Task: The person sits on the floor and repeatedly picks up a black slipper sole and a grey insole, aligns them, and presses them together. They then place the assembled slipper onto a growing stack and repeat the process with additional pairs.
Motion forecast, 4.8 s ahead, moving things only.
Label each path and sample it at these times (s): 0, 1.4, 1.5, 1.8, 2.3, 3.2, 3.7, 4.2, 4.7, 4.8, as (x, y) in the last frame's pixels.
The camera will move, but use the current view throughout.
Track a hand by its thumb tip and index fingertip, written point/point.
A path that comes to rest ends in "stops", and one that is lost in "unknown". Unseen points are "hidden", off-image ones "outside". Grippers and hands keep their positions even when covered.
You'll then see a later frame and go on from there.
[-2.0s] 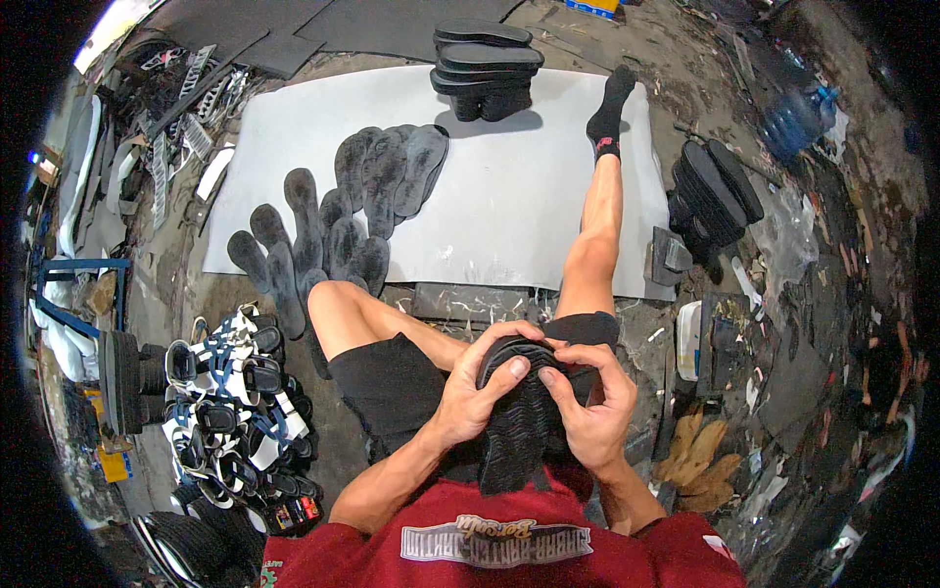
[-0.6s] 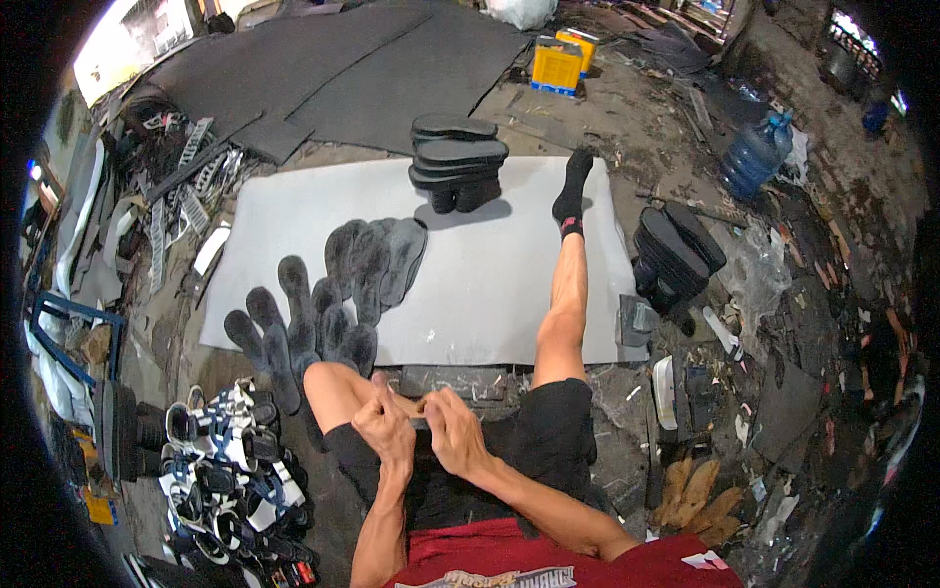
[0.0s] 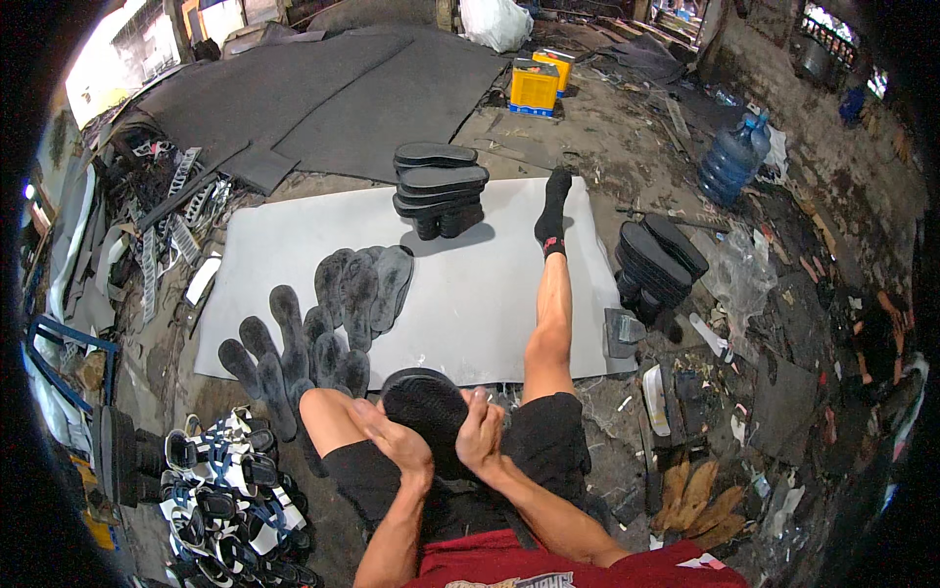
assembled black slipper sole: (426, 415) (438, 436) (450, 449) (419, 458) (465, 257) (446, 171) stops
stack of grey-topped soles with shiny rims: (652, 262) (652, 262) (652, 262) (652, 262) (652, 262) (652, 262) (652, 262) (652, 262) (649, 261) (631, 251)
left hand: (369, 408)/(381, 397) (358, 411)/(420, 411) (371, 401)/(422, 419) (326, 400)/(381, 412) (393, 436)/(396, 438) (403, 444)/(401, 447) (413, 443)/(409, 442) (411, 444)/(407, 446) (414, 443)/(409, 444) (407, 448)/(403, 448)
right hand: (474, 389)/(455, 398) (460, 455)/(460, 422) (460, 468)/(457, 432) (478, 494)/(455, 453) (497, 281)/(487, 243) (671, 276)/(680, 292) (673, 261)/(671, 278) (680, 272)/(678, 288) (675, 272)/(689, 271) (664, 262)/(677, 256)

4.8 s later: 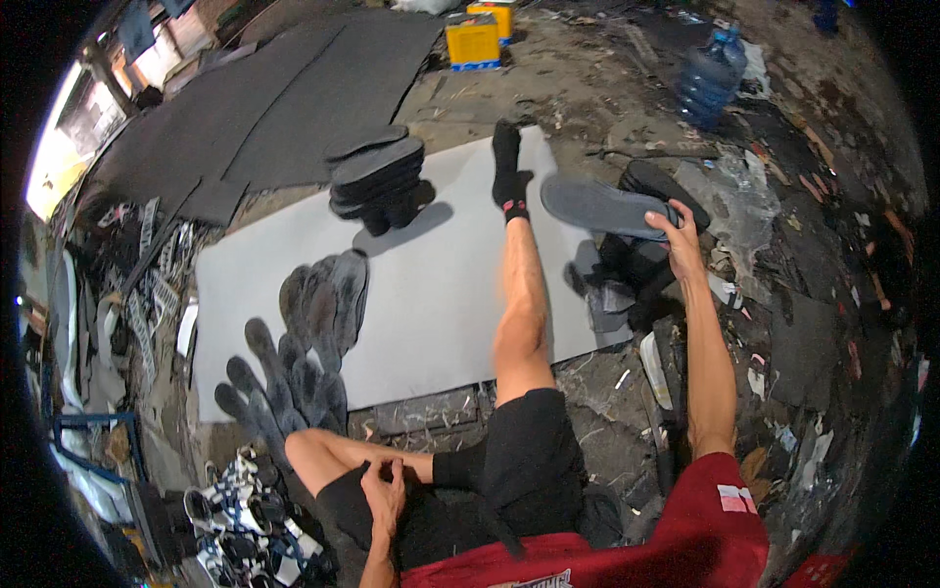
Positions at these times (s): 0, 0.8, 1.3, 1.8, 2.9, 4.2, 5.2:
stack of grey-topped soles with shiny rims: (607, 209) (424, 340) (419, 334) stops
stack of black soles: (667, 190) (667, 190) (667, 190) (667, 190) (665, 200) (470, 270) (470, 269)
thin grey insole with black tread: hidden (331, 315) (331, 315) (351, 317) (341, 336) (341, 336) (356, 363)
left hand: (396, 461)/(394, 460) (371, 381)/(344, 374) (357, 347)/(326, 349) (373, 352)/(344, 353) (354, 433)/(345, 428) (355, 453)/(350, 448) (365, 375)/(356, 368)
right hand: (652, 213)/(668, 202) (451, 363)/(462, 369) (485, 429)/(493, 411) (467, 432)/(467, 426) (698, 205)/(700, 224) (486, 281)/(491, 299) (436, 379)/(435, 321)

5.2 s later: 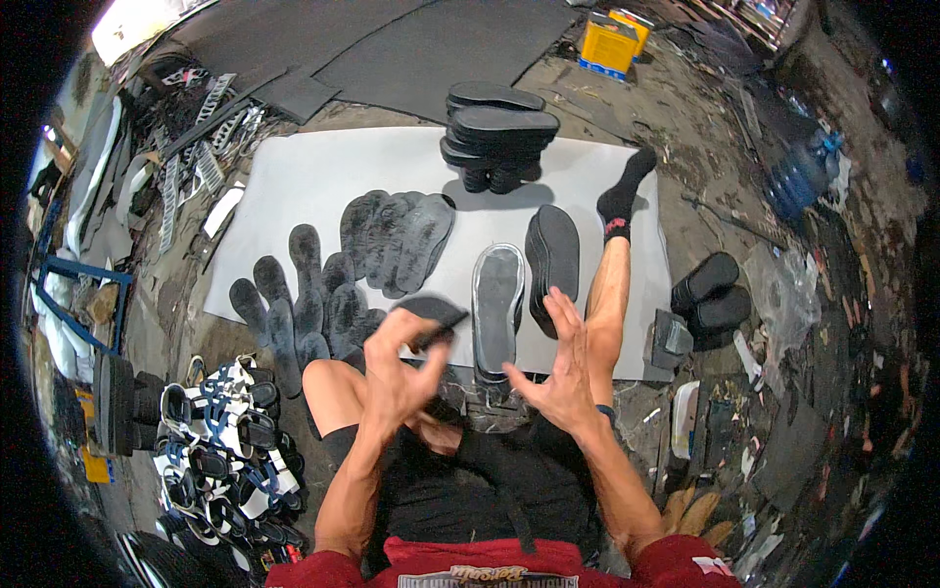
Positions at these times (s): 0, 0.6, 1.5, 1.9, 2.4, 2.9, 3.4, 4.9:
thin grey insole with black tread: (429, 319) (557, 476) (550, 474) (579, 450) (501, 427) (471, 442) (472, 441) (565, 472)
black slipper sole: (557, 257) (557, 257) (570, 243) (478, 255) (414, 457) (425, 469) (428, 468) (553, 470)
left hand: (445, 336)/(437, 325) (573, 313)/(543, 260) (570, 288)/(562, 235) (394, 227)/(399, 168) (342, 398)/(397, 339) (382, 419)/(448, 348) (397, 418)/(453, 350) (529, 471)/(568, 497)
right hand: (513, 361)/(541, 304) (607, 463)/(539, 459) (591, 458)/(528, 458) (621, 442)/(556, 438) (486, 504)/(500, 443) (457, 506)/(467, 459) (460, 501)/(470, 451) (615, 416)/(627, 403)

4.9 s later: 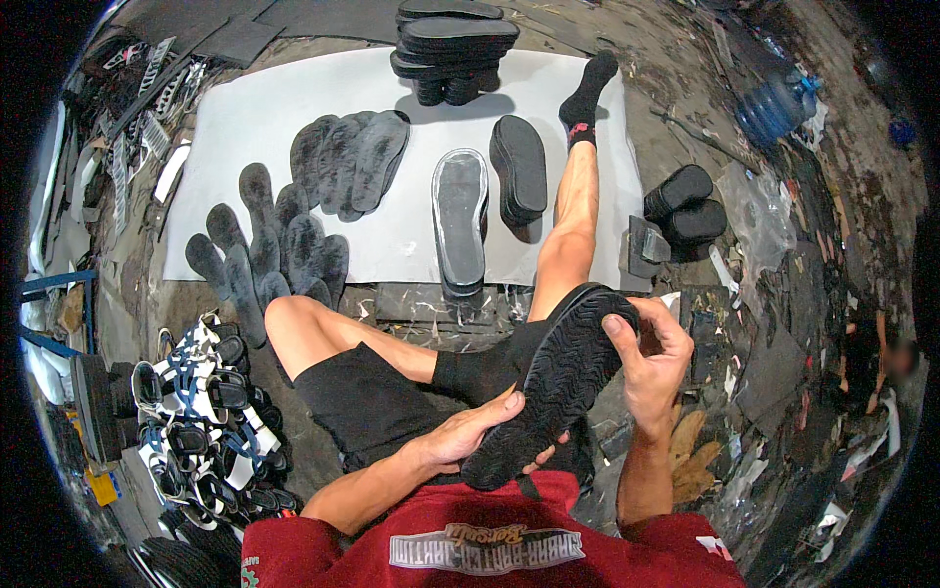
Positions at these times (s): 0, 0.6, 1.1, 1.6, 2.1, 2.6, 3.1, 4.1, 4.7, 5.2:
thin grey insole with black tread: (555, 388) (520, 413) (508, 424) (497, 438) (472, 364) (430, 371) (425, 338) (449, 232) (440, 5) (436, 18)
black slipper sole: (546, 382) (513, 409) (508, 419) (497, 434) (473, 361) (431, 366) (426, 331) (456, 231) (441, 2) (437, 14)
left hand: (516, 388)/(561, 417) (461, 361)/(516, 323) (508, 372)/(538, 344) (505, 391)/(526, 356) (433, 310)/(455, 336) (389, 302)/(399, 339) (326, 313)/(328, 294) (432, 275)/(441, 299) (392, 341)/(389, 346) (393, 338)/(392, 346)
right hand: (605, 321)/(616, 307) (533, 371)/(547, 349) (530, 378)/(565, 349) (525, 404)/(549, 373) (478, 323)/(488, 340) (450, 331)/(456, 342) (498, 344)/(482, 338) (486, 304)/(474, 270) (423, 27)/(441, 8) (507, 186)/(530, 153)

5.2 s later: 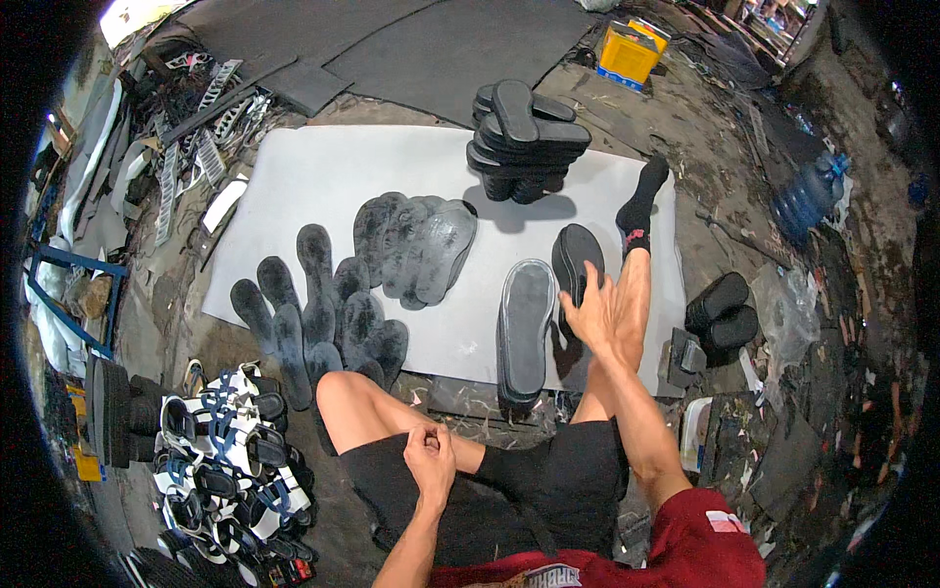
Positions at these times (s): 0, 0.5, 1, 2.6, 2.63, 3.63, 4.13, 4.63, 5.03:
thin grey insole with black tread: (445, 253) (443, 246) (493, 243) (598, 465) (596, 467) (576, 444) (473, 483) (493, 485) (477, 490)
black slipper sole: (582, 260) (582, 260) (582, 260) (592, 273) (592, 275) (483, 472) (427, 523) (425, 522) (439, 524)
left hand: (443, 427)/(440, 433) (442, 287)/(416, 277) (494, 236)/(486, 223) (588, 334)/(575, 271) (588, 335)/(572, 272) (387, 406)/(433, 341) (383, 462)/(436, 379) (372, 463)/(425, 371) (403, 472)/(456, 379)
right hand: (567, 294)/(591, 263) (590, 305)/(605, 288) (575, 314)/(611, 277) (629, 449)/(582, 445) (628, 450)/(581, 446) (595, 472)/(563, 427) (477, 536)/(488, 487) (501, 547)/(510, 489) (484, 537)/(493, 488)

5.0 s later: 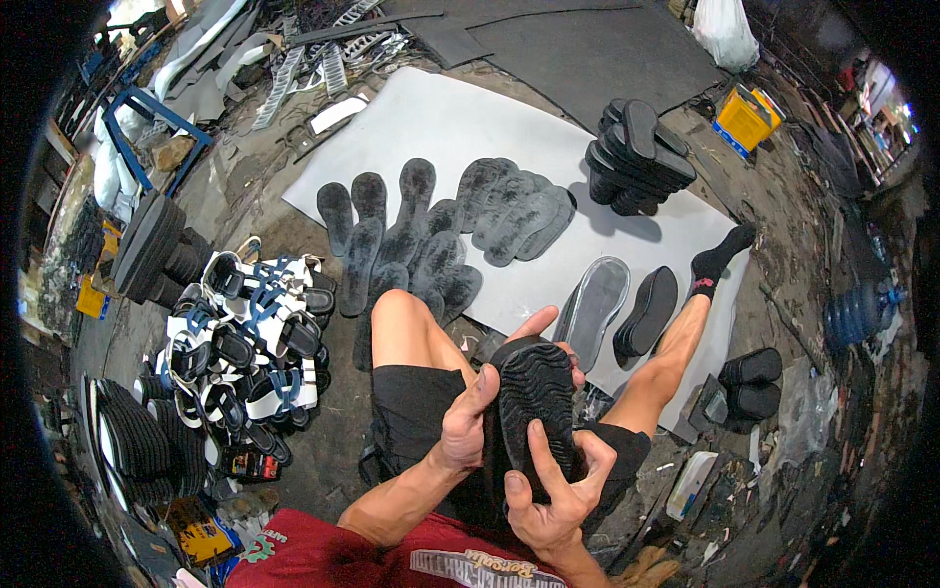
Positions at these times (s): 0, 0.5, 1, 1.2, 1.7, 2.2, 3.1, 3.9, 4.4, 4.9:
thin grey insole with black tread: (536, 412) (535, 411) (533, 408) (520, 416) (487, 372) (563, 444) (562, 477) (540, 489) (541, 492) (569, 443)
black slipper sole: (511, 416) (512, 417) (514, 414) (501, 420) (481, 378) (557, 435) (556, 469) (539, 484) (541, 487) (570, 439)
left hand: (482, 366)/(545, 312) (485, 367)/(544, 314) (497, 363)/(549, 321) (499, 370)/(539, 341) (411, 328)/(443, 275) (505, 424)/(562, 428) (526, 451)/(569, 471) (549, 449)/(594, 435) (539, 468)/(596, 424) (568, 393)/(556, 406)
right hand: (505, 476)/(535, 428) (505, 474)/(532, 424) (504, 468)/(531, 420) (496, 470)/(522, 420) (569, 419)/(560, 402) (640, 393)/(638, 385) (593, 434)/(610, 423) (580, 460)/(599, 446) (585, 460)/(591, 444) (593, 409)/(590, 430)

